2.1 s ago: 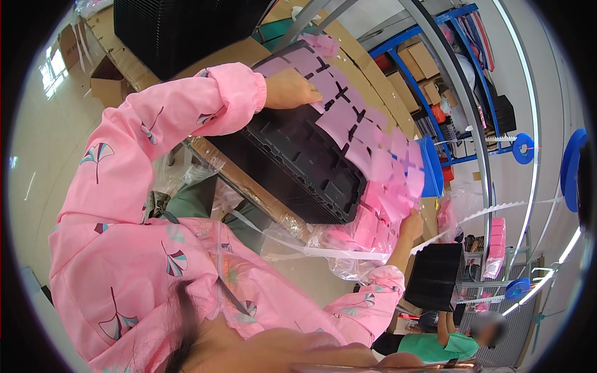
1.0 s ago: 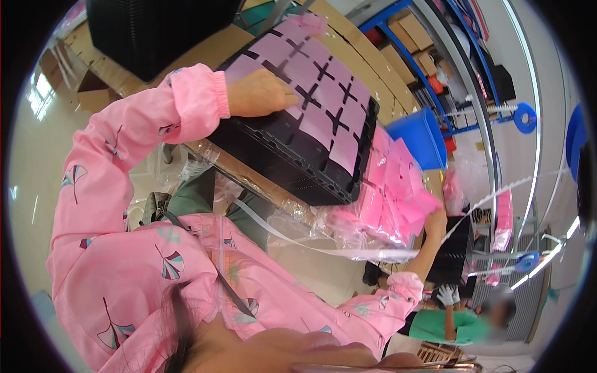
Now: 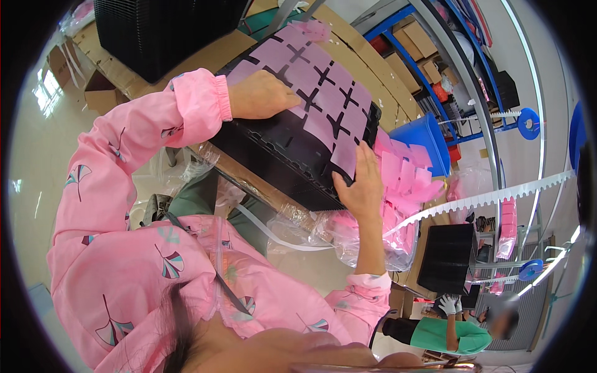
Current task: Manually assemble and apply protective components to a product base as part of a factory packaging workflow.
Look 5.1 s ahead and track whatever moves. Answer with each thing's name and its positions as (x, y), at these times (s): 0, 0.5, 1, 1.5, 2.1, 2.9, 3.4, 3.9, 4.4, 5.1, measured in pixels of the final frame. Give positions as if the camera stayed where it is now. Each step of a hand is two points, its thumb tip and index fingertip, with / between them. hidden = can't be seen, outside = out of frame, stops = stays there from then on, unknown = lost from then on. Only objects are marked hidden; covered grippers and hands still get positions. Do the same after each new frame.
pink slotted foam sheet: (312, 98) (315, 100) (312, 102) (304, 103) (298, 116) (298, 113) (296, 115) (295, 109) (299, 104) (300, 103)
left hand: (282, 104)/(290, 101) (262, 104)/(268, 100) (261, 121)/(278, 95) (298, 72)/(294, 61) (310, 72)/(304, 53) (299, 77)/(282, 52) (302, 77)/(284, 56) (307, 68)/(290, 47) (240, 137)/(257, 92) (212, 146)/(236, 98)
right hand: (342, 170)/(359, 146) (358, 178)/(356, 166) (356, 180)/(355, 167) (368, 131)/(369, 125) (352, 102)/(360, 104) (348, 109)/(362, 126) (348, 106)/(360, 119) (353, 98)/(362, 112) (333, 182)/(343, 167) (339, 193)/(340, 183)

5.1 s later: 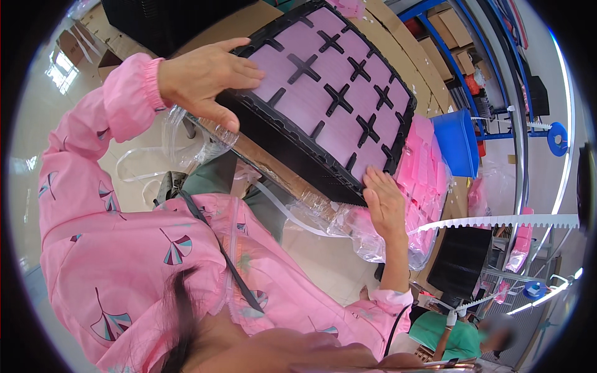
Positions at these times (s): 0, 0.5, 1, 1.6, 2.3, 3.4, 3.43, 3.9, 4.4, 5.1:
left hand: (227, 132)/(256, 76) (231, 137)/(256, 84) (222, 143)/(254, 87) (230, 130)/(260, 81) (335, 51)/(316, 31) (332, 48)/(313, 32) (328, 48)/(311, 32) (246, 76)/(241, 43) (279, 133)/(297, 86) unknown
right hand: (365, 189)/(367, 177) (366, 186)/(364, 174) (365, 193)/(363, 181) (372, 177)/(370, 164) (394, 97)/(396, 103) (393, 101)/(396, 110) (394, 105)/(396, 112) (385, 166)/(387, 160) (399, 173)/(403, 160) (393, 145)/(396, 132)

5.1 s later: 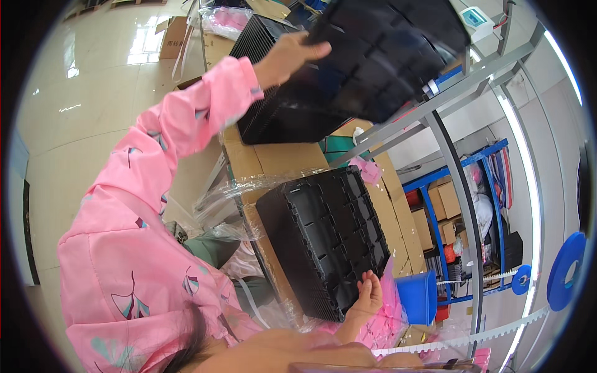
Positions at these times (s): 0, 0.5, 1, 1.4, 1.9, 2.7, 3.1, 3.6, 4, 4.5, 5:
black plastic tray: (384, 54) (313, 53) (317, 58) (314, 57) (318, 59) (345, 107) hidden hidden hidden hidden hidden
white notched adhesive strip: (438, 345) (438, 345) (438, 345) (438, 345) (438, 345) (438, 345) (400, 347) (398, 325) (379, 303) (367, 300) (366, 297)
left hand: (326, 49)/(326, 48) (291, 30)/(289, 35) (320, 61)/(317, 42) (310, 79)/(300, 74) (308, 76)/(301, 72) (350, 220)/(364, 218) (367, 296)/(377, 295) (387, 326)/(386, 321) (362, 300)/(360, 298) (350, 303)/(344, 304) (350, 299)/(347, 302)
right hand: (369, 280)/(374, 271) (352, 276)/(356, 268) (343, 277)/(346, 271) (341, 276)/(344, 270) (341, 276)/(343, 270) (380, 339)/(393, 347) (367, 346)/(370, 345) (343, 312)/(341, 307) (345, 317)/(361, 319) (340, 305)/(351, 305) (342, 302)/(350, 303)

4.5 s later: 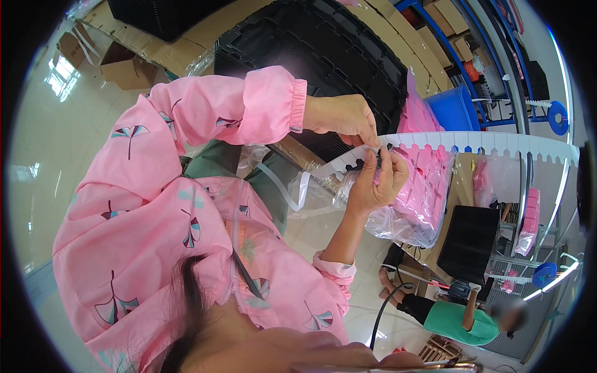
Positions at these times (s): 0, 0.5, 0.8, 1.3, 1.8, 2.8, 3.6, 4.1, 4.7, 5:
white notched adhesive strip: (392, 140) (387, 130) (383, 122) (377, 97) (357, 83) (350, 88) (176, 55) (173, 47) (332, 39) (345, 47)
small white adhesive tab: hidden hidden hidden hidden hidden (356, 122) (270, 48) (254, 48) stops
left hand: (378, 145)/(371, 149) (377, 139)/(375, 145) (377, 136)/(374, 141) (372, 116)/(364, 122) (367, 115)/(362, 117) (367, 117)/(365, 116) (363, 134)/(362, 135) (358, 131)/(359, 132) (379, 91)/(378, 89) (382, 95)/(380, 92)
right hand: (368, 151)/(382, 147) (368, 146)/(378, 145) (366, 147)/(374, 149) (381, 137)/(385, 137) (369, 133)/(376, 129) (356, 126)/(362, 122) (286, 46)/(286, 48) (266, 48)/(267, 44) (372, 116)/(385, 109) (357, 113)/(370, 108)

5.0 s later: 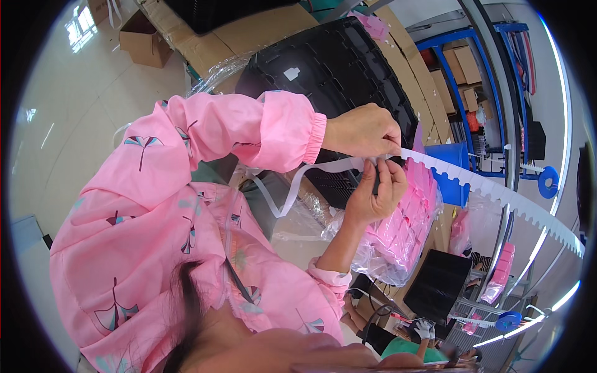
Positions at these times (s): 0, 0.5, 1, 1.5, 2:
white notched adhesive strip: (407, 154) (402, 131) (405, 155) (409, 145) (411, 151)
small white adhesive tab: (376, 161) (405, 144) (363, 48) (357, 40) (355, 39)
left hand: (395, 152)/(393, 147) (385, 130)/(383, 130) (377, 151)/(378, 149) (381, 145)/(380, 147) (380, 146)/(378, 148)
right hand: (367, 162)/(381, 160) (405, 145)/(408, 145) (365, 43)/(365, 44) (359, 37)/(359, 36) (354, 39)/(355, 34)

